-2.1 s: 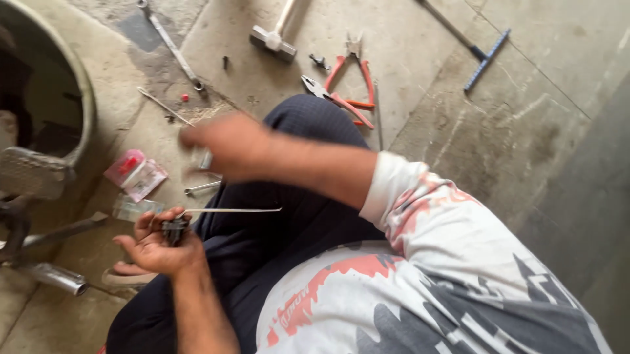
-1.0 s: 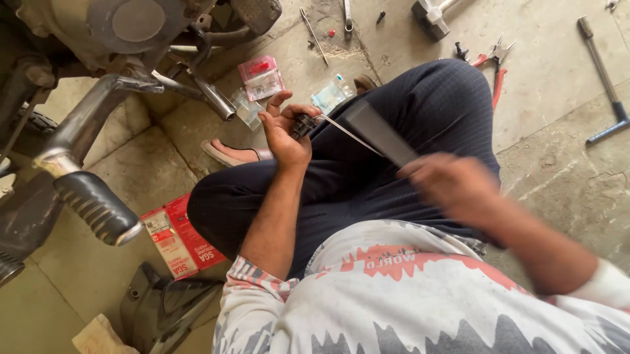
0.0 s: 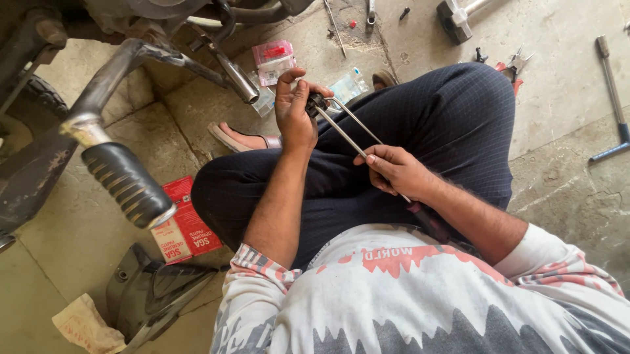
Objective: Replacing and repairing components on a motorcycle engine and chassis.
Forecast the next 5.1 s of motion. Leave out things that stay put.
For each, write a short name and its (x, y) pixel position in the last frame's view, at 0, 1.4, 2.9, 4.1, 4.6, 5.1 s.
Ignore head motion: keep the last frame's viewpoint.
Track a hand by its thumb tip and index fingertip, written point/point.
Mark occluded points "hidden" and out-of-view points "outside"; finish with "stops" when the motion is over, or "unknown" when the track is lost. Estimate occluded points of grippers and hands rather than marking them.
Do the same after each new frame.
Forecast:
small black cam chain tensioner: (315, 104) (302, 96) hidden hidden hidden (343, 118)
silver offset ring spanner: (358, 122) (342, 118) hidden hidden hidden (378, 136)
long screwdriver with pink and black handle: (370, 162) (364, 158) (437, 68) (472, 141) (452, 90) (486, 130)
left hand: (300, 79)/(303, 71) (274, 70)/(288, 56) (421, 128)/(398, 132) (408, 196)/(405, 177) (411, 175)/(389, 164) (314, 111)/(357, 83)
right hand: (367, 156)/(357, 166) (361, 155)/(353, 166) (496, 6)/(478, 17) (514, 130)/(529, 105) (459, 128)/(477, 98) (466, 170)/(480, 127)

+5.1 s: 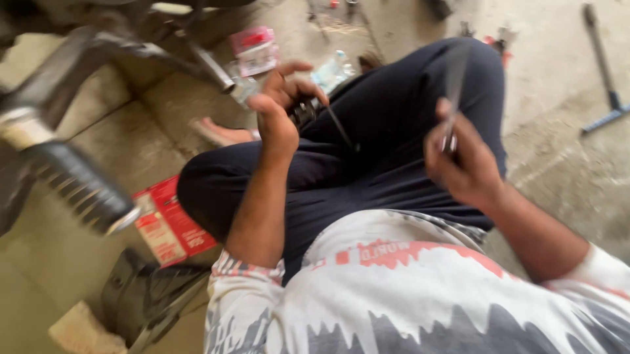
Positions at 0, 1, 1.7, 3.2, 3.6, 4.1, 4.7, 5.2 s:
small black cam chain tensioner: (303, 111) (297, 79) hidden (337, 91) (327, 95) (325, 88) (344, 99) (347, 118)
silver offset ring spanner: (340, 126) (337, 74) hidden (407, 148) (386, 152) (352, 85) (417, 158) (440, 187)
long screwdriver with pink and black handle: (451, 113) (336, 144) (391, 182) (387, 173) (370, 173) (369, 175) (385, 183) (382, 193)
left hand: (270, 105)/(317, 74) (271, 85)/(285, 47) (334, 103)/(314, 91) (327, 73)/(334, 50) (349, 77)/(336, 75) (349, 79)/(336, 73) (372, 120)/(355, 28) (378, 133)/(354, 87)
right hand: (430, 154)/(439, 111) (360, 201)/(354, 179) (343, 78)/(337, 57) (358, 101)/(353, 76) (351, 100)/(351, 89) (344, 96)/(342, 85) (373, 101)/(350, 83) (394, 157)/(360, 92)

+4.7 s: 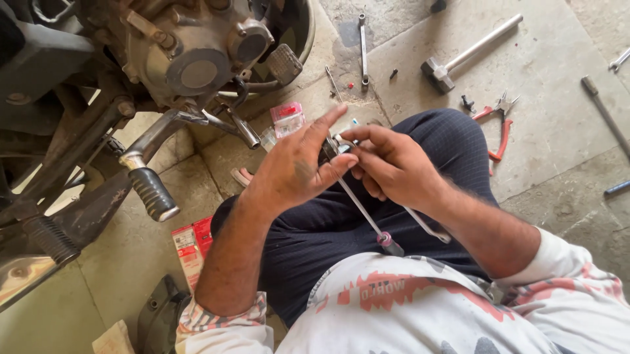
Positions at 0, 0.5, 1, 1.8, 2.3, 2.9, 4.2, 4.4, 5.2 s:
small black cam chain tensioner: (333, 148) (335, 161) (329, 165) (335, 164) (317, 164) (318, 169) (319, 171) (316, 171) (307, 164)
silver offset ring spanner: (396, 197) (410, 218) (362, 172) (346, 164) (347, 181) (353, 182) (357, 191) (353, 189) (348, 187)
long screwdriver with pink and black handle: (363, 210) (361, 218) (356, 219) (349, 216) (344, 216) stops
left hand: (352, 163)/(340, 105) (357, 172)/(340, 141) (351, 174)/(333, 147) (334, 140)/(327, 157) (317, 145)/(315, 157) (313, 142)/(311, 163) (310, 141)/(320, 159) (310, 143)/(312, 163) (315, 145)/(306, 167)
right hand: (359, 152)/(344, 140) (372, 192)/(349, 146) (358, 186)/(342, 155) (347, 173)/(339, 151) (352, 197)/(343, 163) (359, 195)/(353, 191) (371, 221)/(360, 181) (363, 215)/(354, 179) (355, 208)/(346, 175)

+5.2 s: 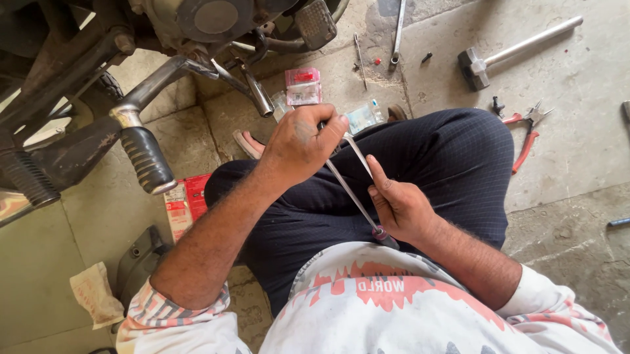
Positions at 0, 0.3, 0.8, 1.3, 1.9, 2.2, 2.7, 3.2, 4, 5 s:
small black cam chain tensioner: (331, 138) (332, 140) (330, 141) (335, 134) (340, 156) (335, 162) (335, 164) (339, 159) (326, 126) (349, 89)
silver offset ring spanner: (368, 169) (365, 165) (365, 170) (374, 175) (372, 185) (368, 187) (371, 172) (390, 183) (577, 157) (550, 92)
long screwdriver with pink and black handle: (356, 201) (359, 202) (361, 202) (373, 193) (380, 189) (376, 192) (381, 195) (380, 193) (542, 157) hidden
left hand: (345, 118)/(329, 140) (342, 120)/(332, 136) (336, 117)/(329, 136) (351, 130)/(340, 140) (336, 137)/(340, 151) (336, 134)/(340, 154) (339, 138)/(344, 164) (338, 130)/(344, 154) (335, 113)/(338, 109) (355, 79)/(356, 74)
right hand: (370, 193)/(370, 156) (367, 184)/(367, 153) (369, 190)/(367, 155) (381, 197)/(376, 158) (390, 219)/(383, 168) (390, 221)/(382, 172) (387, 180)/(382, 157) (384, 207)/(387, 198) (516, 178)/(525, 185) (534, 83)/(536, 100)

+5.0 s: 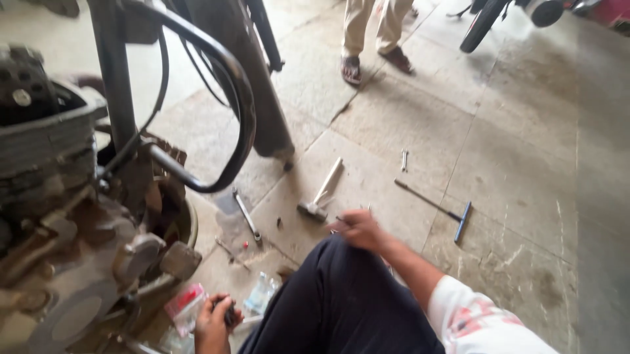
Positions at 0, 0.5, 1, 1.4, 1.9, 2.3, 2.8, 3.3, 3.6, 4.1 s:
small black cam chain tensioner: (226, 313) (220, 314) (213, 315) (208, 316) (216, 316) (214, 310) (212, 309) (218, 325) stops
silver offset ring spanner: (345, 222) hidden hidden hidden (256, 242) (253, 243) (255, 268) (247, 273) (245, 272) (250, 264)
right hand: (333, 224)/(344, 230) (246, 285)/(233, 280) (227, 285)/(229, 276) (253, 263)/(254, 259) (262, 243)/(265, 238) (266, 246)/(271, 248) (259, 267)/(263, 277) (248, 279)/(259, 282) (245, 280)/(262, 277) (247, 269)/(260, 262)

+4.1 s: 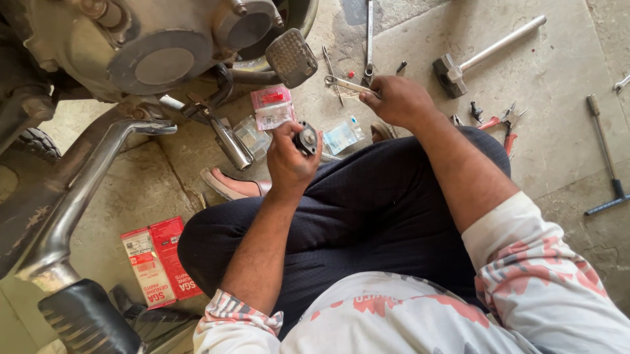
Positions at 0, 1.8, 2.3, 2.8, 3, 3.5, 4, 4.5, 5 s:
small black cam chain tensioner: (305, 139) hidden hidden hidden (298, 81) (306, 117) (303, 120) (304, 122) (296, 129)
silver offset ring spanner: (362, 90) (398, 78) (403, 62) (401, 76) (400, 82) (398, 94) (397, 88) (389, 81) (389, 81)
right hand: (358, 95)/(373, 95) (391, 100)/(391, 100) (398, 85)/(396, 85) (433, 42)/(430, 42) (390, 38)/(386, 38) (389, 85)/(391, 92) (399, 74)/(398, 74) (373, 76)/(369, 55) (383, 94)/(382, 79)

